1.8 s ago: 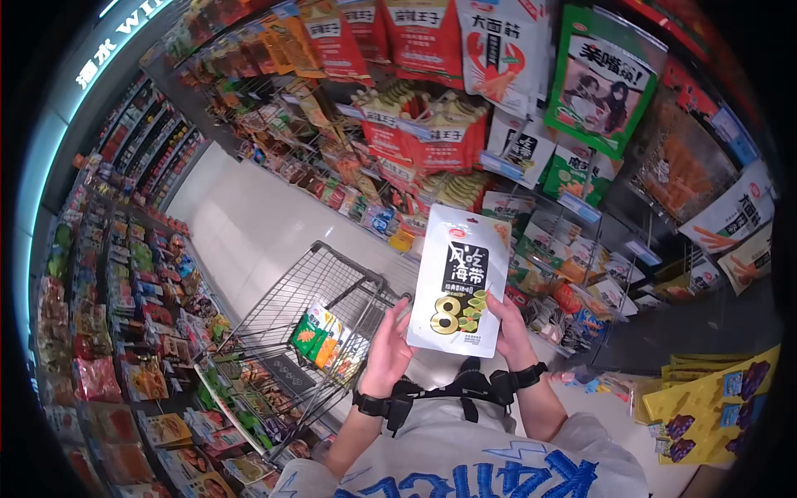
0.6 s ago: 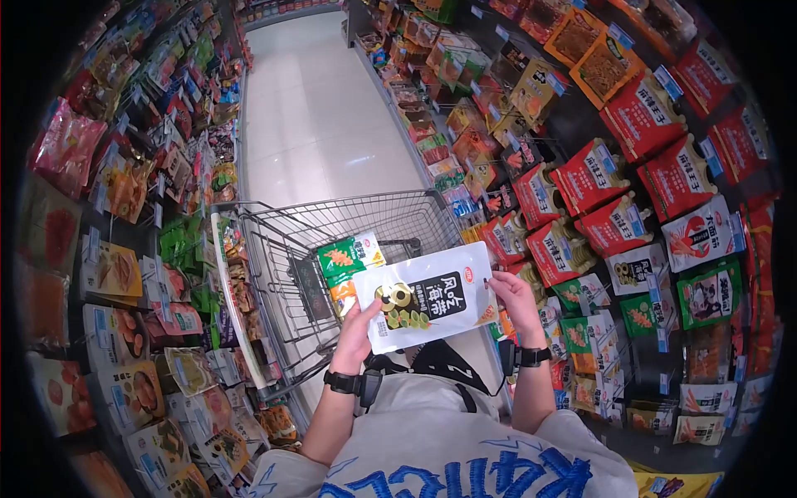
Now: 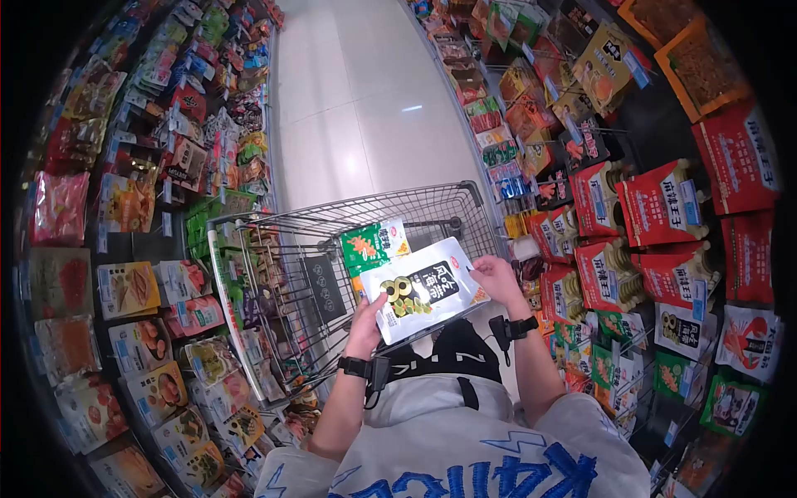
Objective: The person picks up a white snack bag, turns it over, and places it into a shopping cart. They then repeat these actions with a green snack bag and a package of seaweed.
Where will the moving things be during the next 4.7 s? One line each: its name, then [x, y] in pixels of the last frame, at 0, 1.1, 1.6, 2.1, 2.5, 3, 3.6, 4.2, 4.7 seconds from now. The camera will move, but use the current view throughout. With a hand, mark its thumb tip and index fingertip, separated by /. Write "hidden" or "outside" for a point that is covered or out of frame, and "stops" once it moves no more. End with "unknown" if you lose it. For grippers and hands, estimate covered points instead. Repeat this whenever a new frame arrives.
white seaweed snack bag: [422, 289] [443, 287] [450, 273] stops
left hand: [385, 296]/[386, 288] [418, 287]/[419, 287] [420, 279]/[417, 277] [395, 327]/[400, 324] [438, 376]/[445, 370] [519, 417]/[520, 410] [609, 410]/[609, 404] [678, 354]/[691, 331] [686, 334]/[696, 311]
right hand: [473, 273]/[475, 268] [461, 276]/[469, 273] [462, 276]/[469, 275] [455, 364]/[464, 357] [478, 382]/[485, 374] [536, 417]/[535, 408] [587, 424]/[584, 414] [672, 368]/[674, 368] [686, 355]/[687, 358]

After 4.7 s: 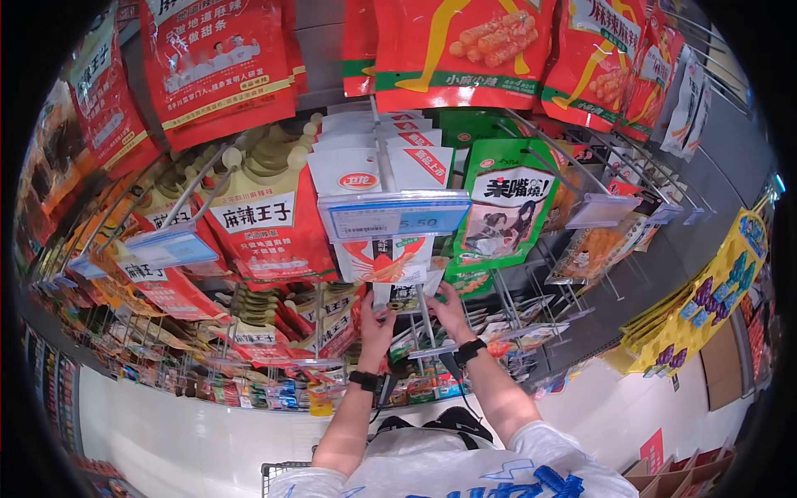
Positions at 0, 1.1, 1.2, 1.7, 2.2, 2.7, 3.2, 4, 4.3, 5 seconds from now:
white seaweed snack bag: [405, 293] [441, 389] [448, 409] [454, 429] [448, 424] [428, 429] [428, 442] [441, 435] [427, 442] [450, 440]
left hand: [395, 312]/[373, 292] [424, 402]/[421, 392] [436, 423]/[433, 413] [468, 462]/[461, 451] [449, 463]/[424, 449] [446, 485]/[427, 463] [422, 490]/[423, 472] [471, 485]/[446, 463] [458, 482]/[437, 465] [466, 477]/[460, 464]
right hand: [427, 297]/[438, 282] [482, 388]/[474, 384] [489, 408]/[477, 401] [500, 446]/[486, 441] [487, 454]/[476, 445] [455, 482]/[448, 462] [469, 469]/[474, 447] [477, 474]/[468, 466] outside/[462, 475] [508, 453]/[494, 443]

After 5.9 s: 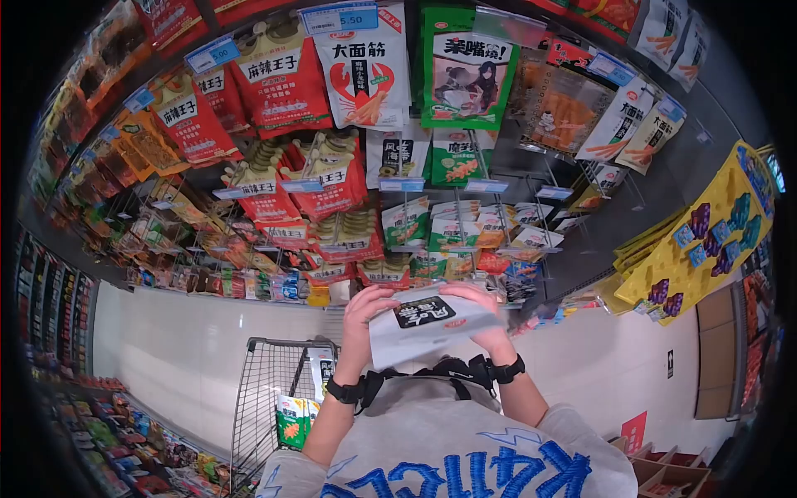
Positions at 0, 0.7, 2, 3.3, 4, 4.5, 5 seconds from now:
white seaweed snack bag: [428, 320] [433, 301] [448, 292] [298, 461] [291, 405] [306, 375] [300, 375]
left hand: [393, 319]/[395, 303] [389, 301]/[409, 301] [383, 336]/[412, 316] [295, 486]/[289, 478] [300, 428]/[300, 428] [314, 397]/[314, 398] [323, 402]/[324, 402]
right hand: [447, 313]/[445, 291] [471, 292]/[460, 291] [482, 307]/[466, 298] [309, 428]/[306, 423] [288, 378]/[289, 378] [310, 368]/[306, 354] [305, 370]/[308, 360]

